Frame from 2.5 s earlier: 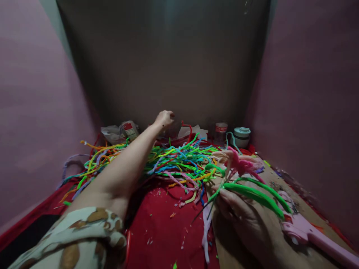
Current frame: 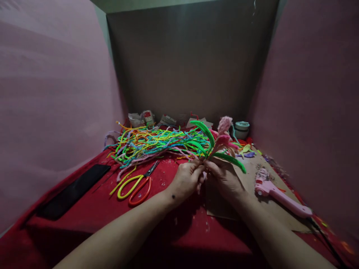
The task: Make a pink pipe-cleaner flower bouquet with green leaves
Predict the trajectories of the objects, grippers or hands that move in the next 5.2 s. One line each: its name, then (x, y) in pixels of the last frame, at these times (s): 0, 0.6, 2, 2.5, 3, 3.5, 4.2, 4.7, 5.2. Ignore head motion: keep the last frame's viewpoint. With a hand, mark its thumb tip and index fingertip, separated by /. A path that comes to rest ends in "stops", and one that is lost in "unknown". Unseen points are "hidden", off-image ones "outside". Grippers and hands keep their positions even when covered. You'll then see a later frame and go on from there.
left hand: (206, 166)/(205, 175) (204, 167)/(204, 172) (204, 165)/(205, 173) (205, 165)/(203, 167) (200, 166)/(202, 172) (205, 167)/(205, 175) (204, 165)/(202, 176) (204, 166)/(205, 176) (205, 165)/(203, 173)

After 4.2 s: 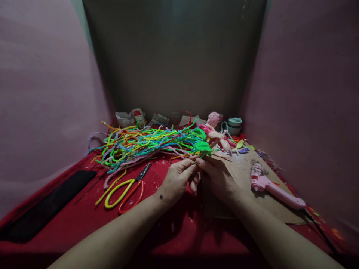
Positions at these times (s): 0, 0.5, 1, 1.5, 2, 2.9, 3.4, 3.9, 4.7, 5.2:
pink pipe-cleaner flower bouquet with green leaves: (206, 142) (208, 142) (209, 146) (206, 143) (204, 148) (198, 153) (198, 153) (198, 151) (194, 152) (194, 152)
scissors with red and yellow handles: (127, 192) (127, 192) (127, 192) (127, 192) (127, 192) (132, 188) (166, 229) (185, 213) (169, 216) (153, 178)
left hand: (200, 165)/(199, 176) (200, 166)/(202, 176) (201, 164)/(200, 173) (198, 161)/(197, 173) (198, 165)/(198, 173) (127, 194)/(127, 189) (184, 235)/(182, 233) (197, 217)/(194, 229) (183, 229)/(180, 242) (158, 181)/(154, 176)
right hand: (198, 160)/(193, 164) (200, 160)/(200, 174) (198, 159)/(193, 167) (198, 162)/(197, 174) (200, 167)/(203, 176) (202, 168)/(203, 178) (203, 168)/(200, 176) (201, 168)/(205, 178) (205, 170)/(197, 172) (209, 165)/(202, 168)

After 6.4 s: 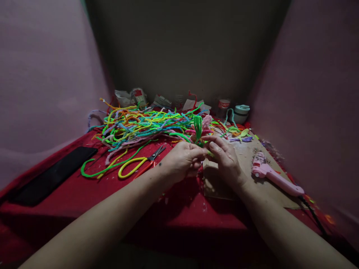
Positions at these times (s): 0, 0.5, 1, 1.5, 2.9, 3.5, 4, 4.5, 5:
small tape roll with white perforated core: (213, 155) (208, 159) hidden hidden (227, 157) stops
long green pipe cleaner: (104, 172) (104, 172) (75, 167) (114, 154) hidden hidden hidden hidden hidden
left hand: (210, 153)/(202, 161) (210, 168)/(209, 164) (137, 157)/(138, 159) (90, 167)/(96, 171) (190, 150)/(192, 148) (191, 149)/(192, 152) (191, 148)/(187, 152) (192, 152)/(180, 159) (194, 153)/(184, 160)
right hand: (210, 145)/(204, 142) (210, 162)/(209, 143) (213, 153)/(219, 151) (203, 154)/(202, 162) (189, 153)/(191, 156) (190, 154)/(189, 154) (188, 155)/(188, 157) (187, 156)/(189, 159) (186, 159)/(191, 164)

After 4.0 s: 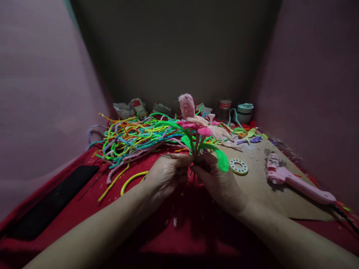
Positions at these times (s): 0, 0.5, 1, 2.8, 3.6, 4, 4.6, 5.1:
pink pipe-cleaner flower bouquet with green leaves: (197, 134) (199, 137) (197, 140) (201, 142) (204, 139) (205, 138) (209, 136) (194, 144)
left hand: (197, 158)/(193, 164) (199, 163)/(186, 172) (202, 166)/(190, 173) (202, 164)/(198, 170) (200, 167)/(201, 168) (201, 165)/(203, 166) (192, 156)/(190, 154) (197, 152)/(196, 151)
right hand: (194, 166)/(194, 168) (194, 168)/(195, 171) (193, 172)/(199, 177) unknown

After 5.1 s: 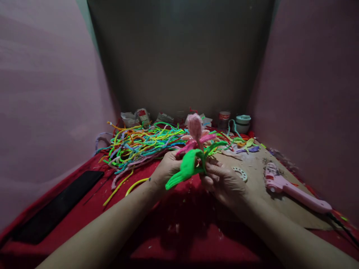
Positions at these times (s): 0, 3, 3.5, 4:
pink pipe-cleaner flower bouquet with green leaves: (196, 152) (196, 147) (206, 154) (198, 144)
left hand: (200, 158)/(199, 158) (195, 159)/(197, 160) (199, 168)/(198, 155) (189, 157)/(185, 151)
right hand: (205, 163)/(204, 164) (210, 160)/(195, 168) (206, 167)/(202, 181) (211, 162)/(208, 170)

